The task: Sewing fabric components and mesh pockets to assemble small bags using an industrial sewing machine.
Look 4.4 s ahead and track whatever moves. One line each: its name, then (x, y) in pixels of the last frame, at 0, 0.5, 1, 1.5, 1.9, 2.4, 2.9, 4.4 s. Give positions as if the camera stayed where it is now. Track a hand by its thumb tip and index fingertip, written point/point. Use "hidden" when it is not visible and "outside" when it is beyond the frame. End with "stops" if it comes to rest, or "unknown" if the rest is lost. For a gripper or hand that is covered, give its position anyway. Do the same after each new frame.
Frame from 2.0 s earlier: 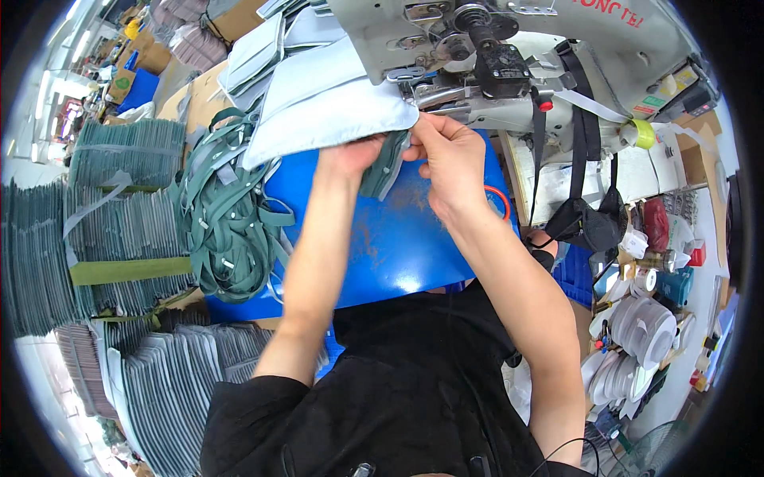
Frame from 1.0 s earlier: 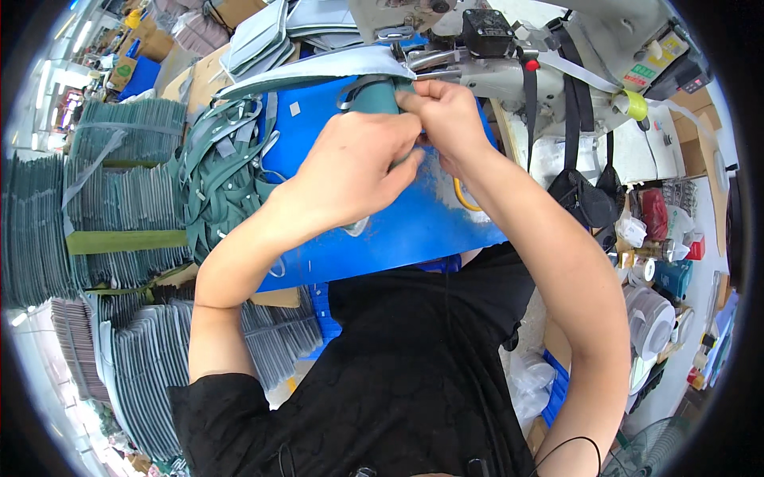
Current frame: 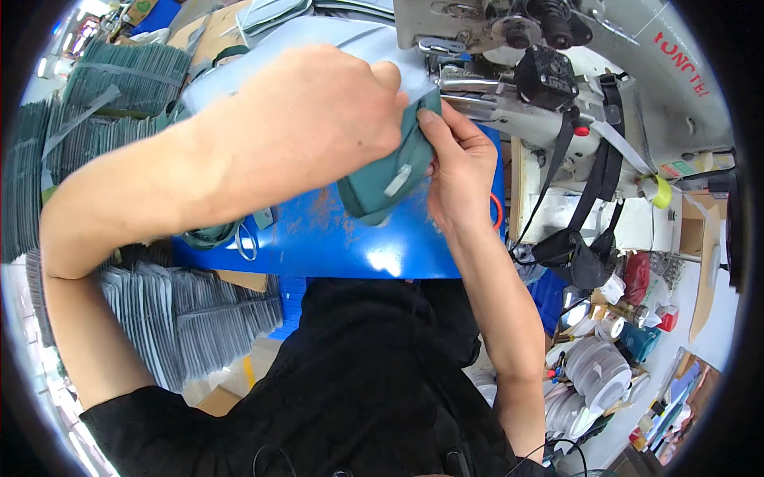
light blue padded pouch with green gusset: (340, 66) (333, 112) (379, 116) (366, 103) (402, 76) (359, 93) (346, 98) (334, 126)
left hand: (353, 120)/(402, 93) (414, 146)/(435, 107) (403, 196)/(413, 173) (410, 172)/(419, 163) (416, 125)/(426, 116) (372, 152)/(405, 102) (392, 171)/(397, 165) (424, 156)/(433, 117)
right hand: (422, 115)/(418, 99) (422, 130)/(423, 109) (432, 195)/(437, 167) (425, 151)/(418, 135) (426, 98)/(422, 97) (421, 87)/(422, 92) (413, 121)/(416, 101) (425, 134)/(426, 108)

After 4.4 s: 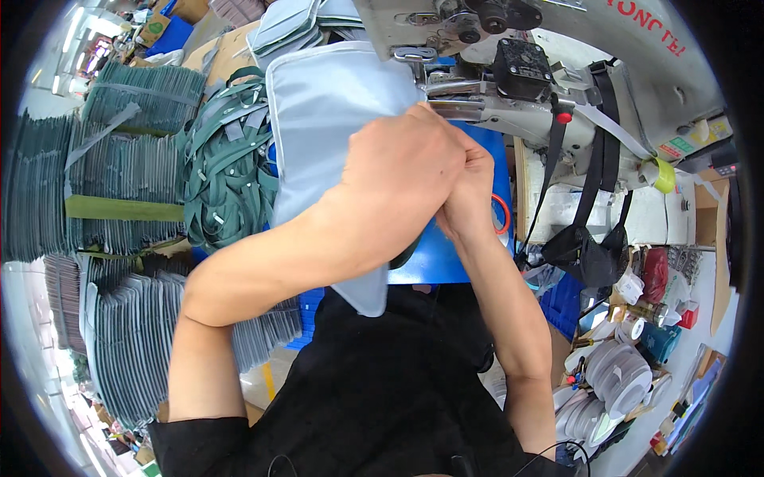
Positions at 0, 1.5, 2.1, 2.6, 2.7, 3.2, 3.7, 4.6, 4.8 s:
light blue padded pouch with green gusset: (334, 137) (335, 96) (359, 112) (350, 89) (354, 85) (286, 54) (304, 141) (368, 132) (353, 135)
left hand: (417, 159)/(422, 121) (403, 165)/(424, 147) (303, 136)/(361, 97) (312, 105)/(382, 100) (315, 105)/(380, 96) (348, 124)/(381, 97) (407, 150)/(412, 116) (364, 178)/(391, 155) (379, 208)/(414, 190)
right hand: (420, 139)/(421, 115) (415, 156)/(411, 136) (403, 118)/(407, 106) (415, 134)/(420, 118) (414, 131)/(416, 116) (415, 110)/(414, 108) (424, 148)/(424, 129) (424, 197)/(418, 175) (417, 198)/(413, 176)

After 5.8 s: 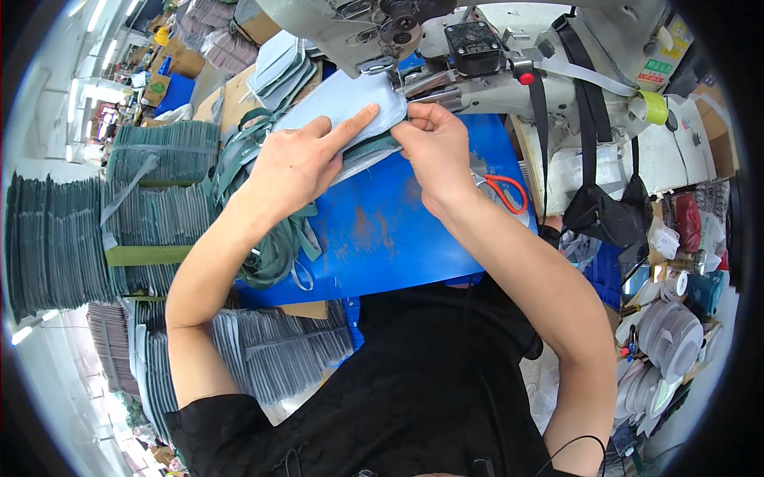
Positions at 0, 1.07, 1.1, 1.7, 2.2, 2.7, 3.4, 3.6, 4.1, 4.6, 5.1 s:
light blue padded pouch with green gusset: (340, 113) (262, 101) (259, 104) (332, 172) (389, 173) (357, 173) (352, 171) (350, 170) (317, 145) (317, 114) (291, 133)
left hand: (331, 154)/(377, 107) (361, 124)/(388, 98) (365, 124)/(381, 102) (407, 138)/(401, 119) (367, 144)/(350, 115) (303, 177)/(294, 153) (292, 167)/(281, 142) (299, 181)/(291, 155) (292, 168)/(278, 140) (286, 122)/(274, 100) (310, 152)/(288, 119)
right hand: (389, 124)/(395, 111) (403, 116)/(407, 112) (403, 116)/(406, 112) (414, 119)/(408, 113) (424, 163)/(422, 139) (416, 130)/(404, 115) (435, 168)/(441, 155) (429, 193)/(433, 166) (431, 154)/(414, 136) (660, 66)/(657, 45) unknown

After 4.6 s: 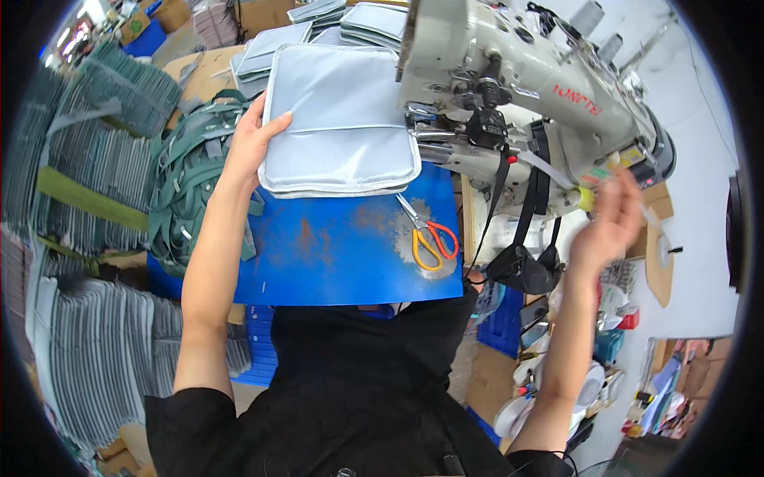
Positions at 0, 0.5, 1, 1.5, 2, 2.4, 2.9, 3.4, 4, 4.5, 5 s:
light blue padded pouch with green gusset: (339, 122) (323, 128) (314, 171) (322, 184) (324, 162) (338, 68) (350, 62) stops
scissors with red and yellow handles: (424, 230) (424, 230) (420, 231) (410, 234) (402, 203) (426, 257) (427, 257) (430, 216) (409, 191) (424, 256) (421, 246)
left hand: (293, 114)/(283, 88) (308, 152)/(289, 112) (282, 206)/(276, 184) (275, 210)/(275, 189) (279, 190)/(274, 168) (343, 85)/(317, 81) (375, 116)/(372, 107) (411, 145)/(407, 136) (412, 138)/(408, 130) (296, 167)/(296, 162) (223, 134)/(219, 127)
right hand: (606, 179)/(609, 165) (681, 162)/(670, 160) (447, 263)/(449, 237) (402, 265)/(413, 226) (391, 228)/(403, 202) (418, 281)/(430, 264) (419, 276)/(430, 259) (437, 237)/(428, 208) (403, 208)/(409, 184) (423, 276)/(436, 253) (428, 278)/(432, 259)

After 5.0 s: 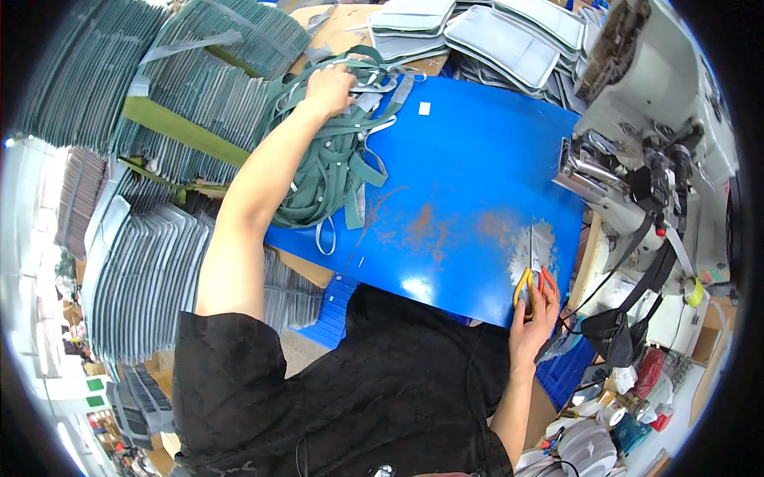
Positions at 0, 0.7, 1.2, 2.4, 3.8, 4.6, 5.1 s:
scissors with red and yellow handles: (532, 272) (567, 297) stops
green zipper gusset loop: (346, 89) (438, 249) (482, 235) hidden (440, 194) hidden hidden
light blue panel with mesh pocket: hidden hidden hidden (409, 285) (433, 278) (482, 209) (485, 185)
left hand: (351, 93)/(347, 84) (453, 259)/(450, 253) unknown
right hand: (525, 305)/(536, 286) (470, 246)/(486, 211) (496, 244)/(521, 206) (472, 278)/(470, 272) (480, 279)/(485, 276) (539, 204)/(530, 211) (555, 175)/(545, 177)

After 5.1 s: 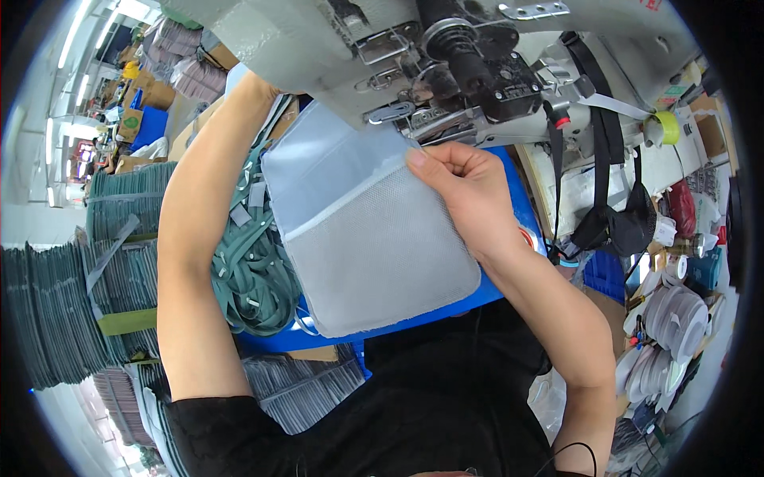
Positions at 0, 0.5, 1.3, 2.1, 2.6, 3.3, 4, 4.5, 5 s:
green zipper gusset loop: hidden hidden (431, 227) (426, 208) (428, 201) (441, 247) (420, 197) (453, 254) (450, 246)
light blue panel with mesh pocket: (364, 217) (361, 202) (334, 149) (299, 181) (389, 200) (320, 176) (293, 153) (411, 253) (383, 252)
left hand: (353, 93)/(357, 67) (385, 295)/(421, 252) (324, 208)/(391, 175) (383, 205)/(396, 154) (426, 269)/(410, 213) (330, 233)/(398, 195) (363, 204)/(388, 157) (435, 214)/(417, 160) (374, 336)/(423, 307)
right hand: (412, 159)/(409, 166) (419, 168)/(410, 168) (420, 179)/(410, 162) (416, 170)/(407, 154) (430, 213)/(420, 181) (447, 232)/(434, 199) (417, 172)/(407, 156) (427, 191)/(417, 166) (460, 280)/(450, 245)

